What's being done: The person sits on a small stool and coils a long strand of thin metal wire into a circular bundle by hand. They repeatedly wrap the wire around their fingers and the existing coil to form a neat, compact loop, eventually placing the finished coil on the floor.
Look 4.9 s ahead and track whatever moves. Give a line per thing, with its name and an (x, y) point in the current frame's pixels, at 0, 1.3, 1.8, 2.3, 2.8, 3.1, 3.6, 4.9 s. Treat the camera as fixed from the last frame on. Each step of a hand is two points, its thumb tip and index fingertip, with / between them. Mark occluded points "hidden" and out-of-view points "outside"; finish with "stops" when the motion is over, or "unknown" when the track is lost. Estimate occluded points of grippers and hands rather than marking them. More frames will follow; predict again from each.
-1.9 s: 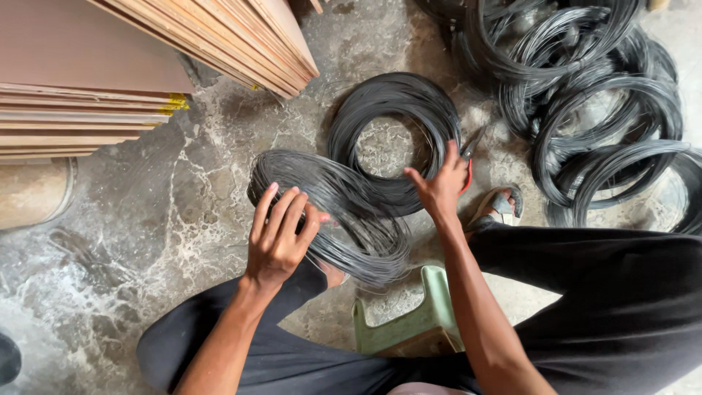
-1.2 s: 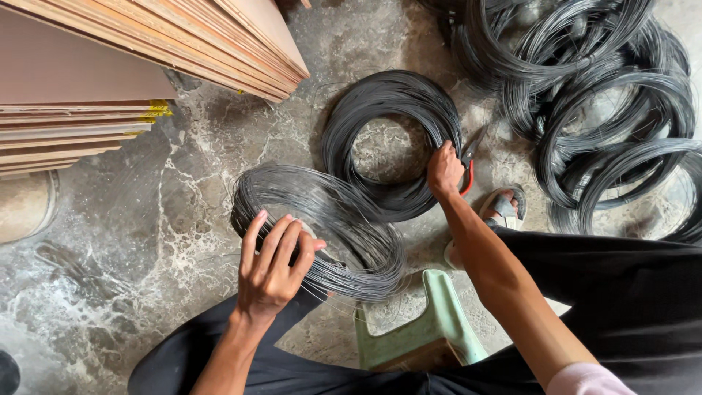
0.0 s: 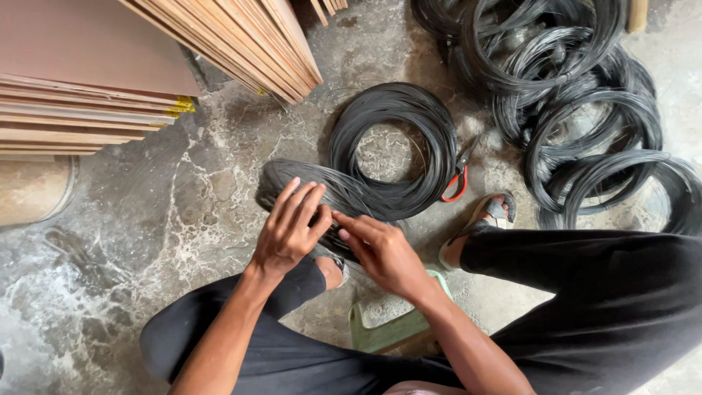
loose coil of thin gray wire: (327, 211) (332, 206) (312, 207) (322, 220) (311, 204) (306, 204) (332, 201) (309, 258)
left hand: (331, 206)/(325, 203) (341, 229)/(324, 207) (311, 225)/(294, 204) (317, 214)/(311, 202) (315, 212)/(296, 210) (318, 215)/(293, 211) (338, 213)/(318, 210) (314, 245)/(321, 229)
right hand: (342, 234)/(330, 222) (431, 170)/(439, 175) (410, 170)/(413, 176) (329, 238)/(319, 225) (412, 185)/(430, 185) (404, 179)/(432, 174) (431, 168)/(440, 168) (339, 266)/(329, 252)

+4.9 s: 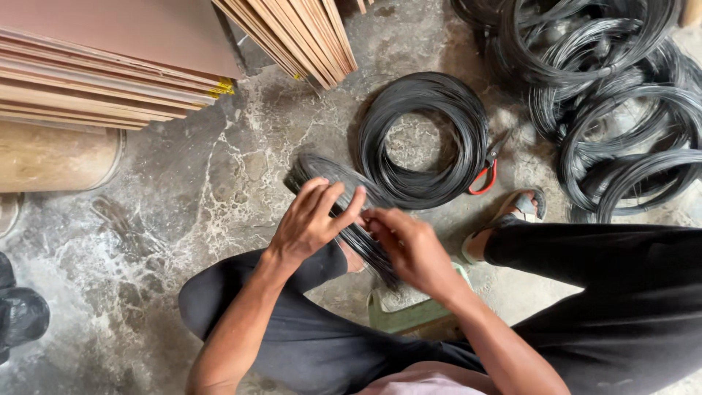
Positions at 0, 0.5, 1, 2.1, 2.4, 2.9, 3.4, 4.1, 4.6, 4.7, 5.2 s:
loose coil of thin gray wire: (346, 217) (349, 207) (350, 204) (333, 184) (337, 190) (332, 192) (335, 179) (337, 180) (344, 190) (346, 191) (331, 186)
left hand: (352, 204)/(359, 190) (354, 202)/(356, 196) (350, 198)/(338, 191) (339, 186)/(317, 166) (333, 179)/(319, 170) (339, 192)/(319, 171) (339, 181)/(317, 164) (335, 179)/(315, 161) (338, 182)/(315, 164) (340, 183)/(317, 167) (315, 176)/(295, 159)
right hand: (373, 229)/(364, 214) (368, 232)/(360, 213) (451, 164)/(496, 143) (431, 155)/(440, 151) (431, 154)/(433, 152) (467, 144)/(467, 142) (455, 179)/(457, 183) (433, 162)/(428, 165) (444, 168)/(448, 163) (437, 173)/(442, 159) (466, 148)/(461, 151)

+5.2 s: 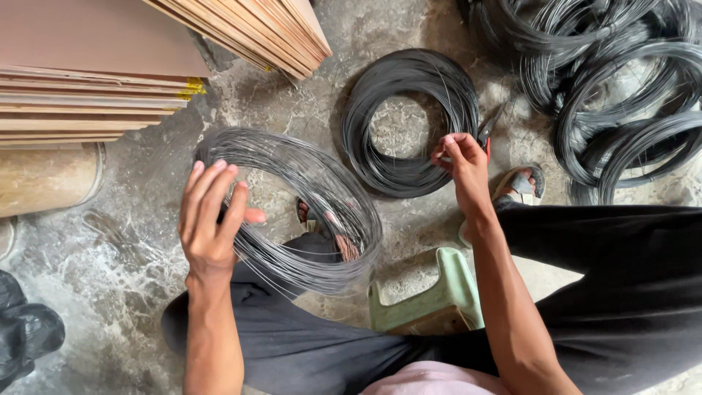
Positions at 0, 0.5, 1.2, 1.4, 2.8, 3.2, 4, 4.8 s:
loose coil of thin gray wire: (290, 211) (318, 201) (338, 177) (325, 185) (296, 197) (300, 202) (277, 208) (303, 196)
left hand: (270, 203)/(246, 187) (328, 191)/(311, 174) (350, 176)/(340, 158) (335, 186)/(326, 167) (290, 192)/(279, 177) (295, 190)/(280, 185) (243, 202)/(219, 200) (274, 211)/(283, 212)
right hand: (448, 138)/(443, 142) (446, 136)/(445, 136) (395, 169)/(401, 164) (396, 172)/(419, 146) (388, 143)/(381, 136) (335, 195)/(367, 151) (428, 113)/(422, 127) (314, 230)/(308, 219)

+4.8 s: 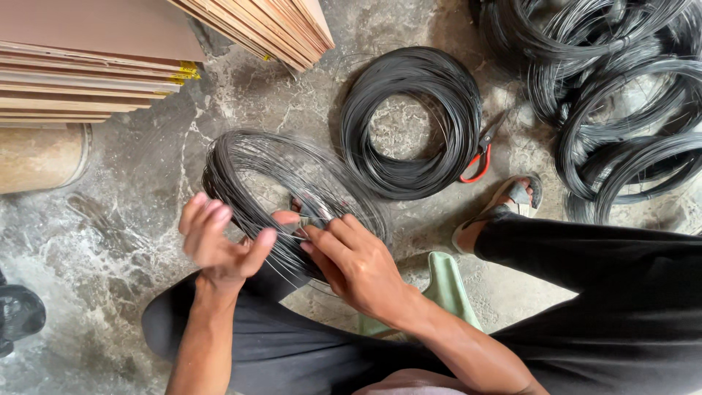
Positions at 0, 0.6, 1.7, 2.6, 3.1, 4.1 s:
loose coil of thin gray wire: (296, 208) (307, 209) (329, 215) (327, 219) (239, 203) (269, 235)
left hand: (264, 222)/(274, 226) (292, 210)/(286, 215) (299, 231)/(324, 218) (307, 211)/(314, 207) (177, 229)/(176, 210) (267, 229)/(242, 226)
right hand: (306, 245)/(300, 233) (292, 314)/(325, 211) (347, 257)/(346, 238) (344, 226)/(359, 230) (436, 126)/(443, 138) (287, 266)/(275, 247)

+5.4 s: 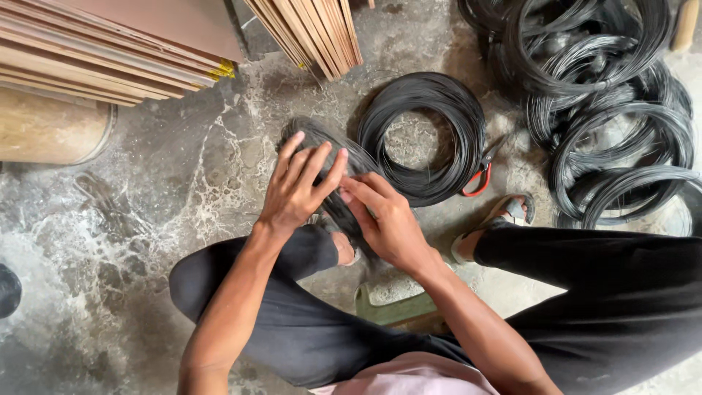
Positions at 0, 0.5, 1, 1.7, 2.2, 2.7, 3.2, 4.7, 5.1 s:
loose coil of thin gray wire: (331, 184) (332, 191) (338, 198) (366, 183) (378, 186) (346, 176) (342, 178) (347, 168) (343, 168)
left hand: (336, 165)/(344, 153) (333, 160)/(329, 149) (330, 159)/(335, 151) (377, 168)/(375, 159) (381, 177)/(385, 172) (337, 181)/(336, 170) (326, 185)/(320, 170) (333, 163)/(324, 150) (329, 165)/(321, 151)
right hand: (344, 196)/(335, 181) (433, 162)/(474, 144) (430, 123)/(425, 125) (373, 235)/(398, 174) (378, 216)/(375, 212) (435, 157)/(452, 149) (465, 123)/(459, 121) (489, 128)/(480, 121) (509, 124)/(500, 120)

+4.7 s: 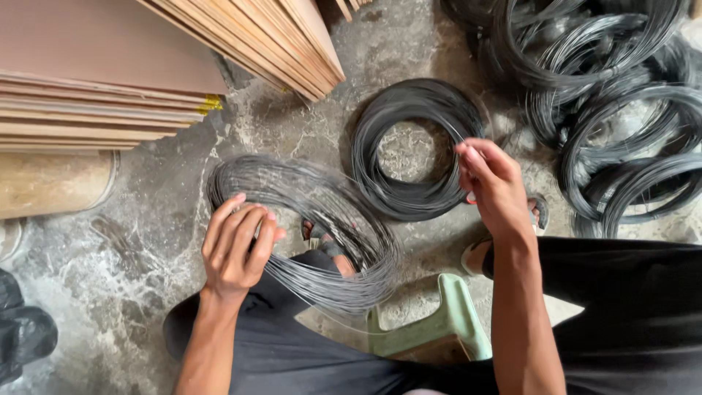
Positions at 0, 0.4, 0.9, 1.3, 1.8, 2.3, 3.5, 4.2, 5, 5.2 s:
loose coil of thin gray wire: (304, 233) (300, 232) (292, 252) (280, 258) (284, 266) (267, 247) (326, 222) (334, 225) (304, 230) (304, 243)
left hand: (289, 228)/(275, 217) (284, 231)/(274, 217) (270, 260)/(256, 241) (250, 286)/(236, 264) (221, 307)/(216, 283) (214, 276)/(203, 254) (314, 221)/(300, 211) (334, 225)/(313, 217) (274, 256)/(255, 247) (258, 269)/(242, 253)
right hand: (471, 152)/(461, 145) (493, 146)/(484, 141) (449, 174)/(450, 173) (448, 178)/(453, 183) (390, 211)/(384, 214) (431, 202)/(445, 200) (412, 183)/(427, 178) (375, 203)/(364, 194) (416, 198)/(418, 235) (398, 205)/(392, 222)

